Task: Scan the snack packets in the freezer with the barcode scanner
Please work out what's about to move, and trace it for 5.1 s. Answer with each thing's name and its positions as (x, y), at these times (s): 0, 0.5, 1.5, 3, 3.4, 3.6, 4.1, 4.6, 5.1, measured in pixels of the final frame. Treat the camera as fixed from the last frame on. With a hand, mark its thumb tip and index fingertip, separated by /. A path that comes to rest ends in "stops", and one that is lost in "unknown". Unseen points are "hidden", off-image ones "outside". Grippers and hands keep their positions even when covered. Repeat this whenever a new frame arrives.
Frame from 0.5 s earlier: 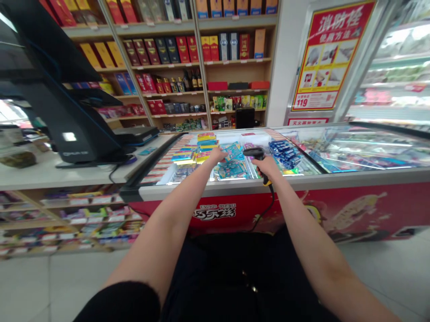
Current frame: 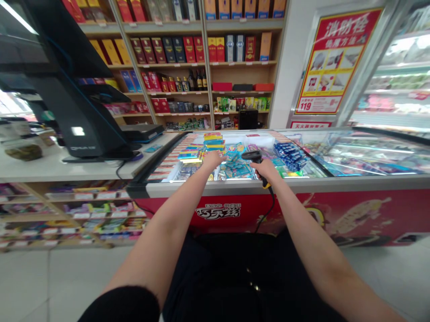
black and yellow barcode scanner: (256, 160) (273, 161) (301, 165) (263, 157) (253, 160) (256, 161) (295, 162) (322, 161) (299, 157)
teal snack packet: hidden hidden (270, 158) (235, 152) (229, 155) (230, 155) hidden hidden hidden
left hand: (227, 158)/(220, 157) (244, 154)/(242, 153) (270, 161)/(266, 156) (236, 152)/(230, 148) (226, 159)/(223, 158) (228, 156)/(224, 154) (265, 154)/(261, 149) (290, 141)/(279, 141) (292, 149)/(287, 147)
right hand: (250, 165)/(254, 169) (266, 166)/(270, 169) (293, 169)/(297, 171) (258, 164)/(262, 166) (247, 166)/(251, 170) (250, 167)/(254, 170) (287, 168)/(293, 170) (314, 160)/(315, 162) (292, 156)/(293, 159)

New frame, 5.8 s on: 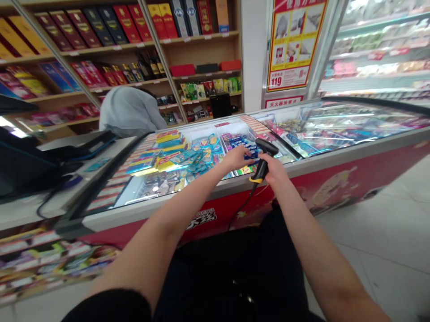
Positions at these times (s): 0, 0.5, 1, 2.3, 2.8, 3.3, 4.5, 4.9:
black and yellow barcode scanner: (266, 153) (279, 153) (268, 153) (239, 163) (238, 163) (238, 162) (285, 159) (278, 158)
left hand: (254, 160)/(249, 156) (255, 167)/(254, 164) (246, 171)/(244, 164) (213, 161)/(211, 156) (210, 162)/(210, 155) (211, 162)/(211, 155) (254, 155)/(252, 151) (246, 153)/(245, 149)
right hand: (259, 155)/(263, 156) (267, 159)/(272, 155) (260, 158)/(263, 160) (233, 171)/(237, 172) (233, 171)/(237, 172) (232, 171)/(237, 172) (277, 165)/(282, 166) (270, 165)/(275, 168)

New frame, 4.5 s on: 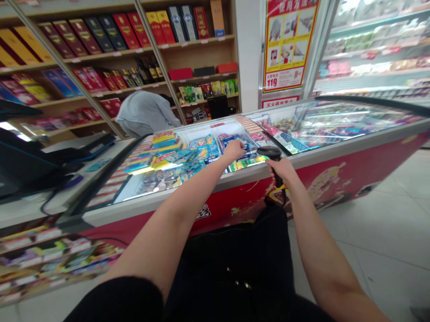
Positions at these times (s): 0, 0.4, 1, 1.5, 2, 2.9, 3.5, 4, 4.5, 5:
black and yellow barcode scanner: (273, 156) (265, 155) (253, 154) (240, 157) (243, 158) (274, 156) (272, 155) (255, 154) (235, 158) (245, 155)
dark blue snack packet: (245, 152) (240, 152) (231, 153) (210, 156) hidden hidden hidden hidden hidden hidden
dark blue snack packet: hidden hidden hidden hidden hidden (245, 150) (244, 149) (234, 151) (207, 156) hidden
left hand: (245, 153)/(243, 149) (238, 151)/(237, 148) (228, 152)/(228, 148) (208, 153)/(210, 151) (211, 151)/(214, 150) (246, 154)/(245, 152) (244, 151)/(243, 150) (232, 150)/(232, 150) (198, 155)/(202, 152) (208, 150)/(211, 149)
right hand: (265, 162)/(270, 162) (259, 161)/(262, 164) (248, 163)/(251, 165) (234, 165)/(237, 165) (237, 166)/(241, 167) (267, 163)/(271, 164) (266, 163)/(270, 166) (249, 162)/(253, 163) (228, 166)/(233, 165) (240, 164)/(243, 165)

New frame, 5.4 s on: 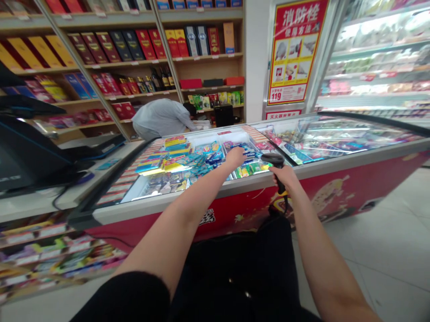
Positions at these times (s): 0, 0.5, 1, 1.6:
dark blue snack packet: hidden (253, 156) (249, 157) (243, 157)

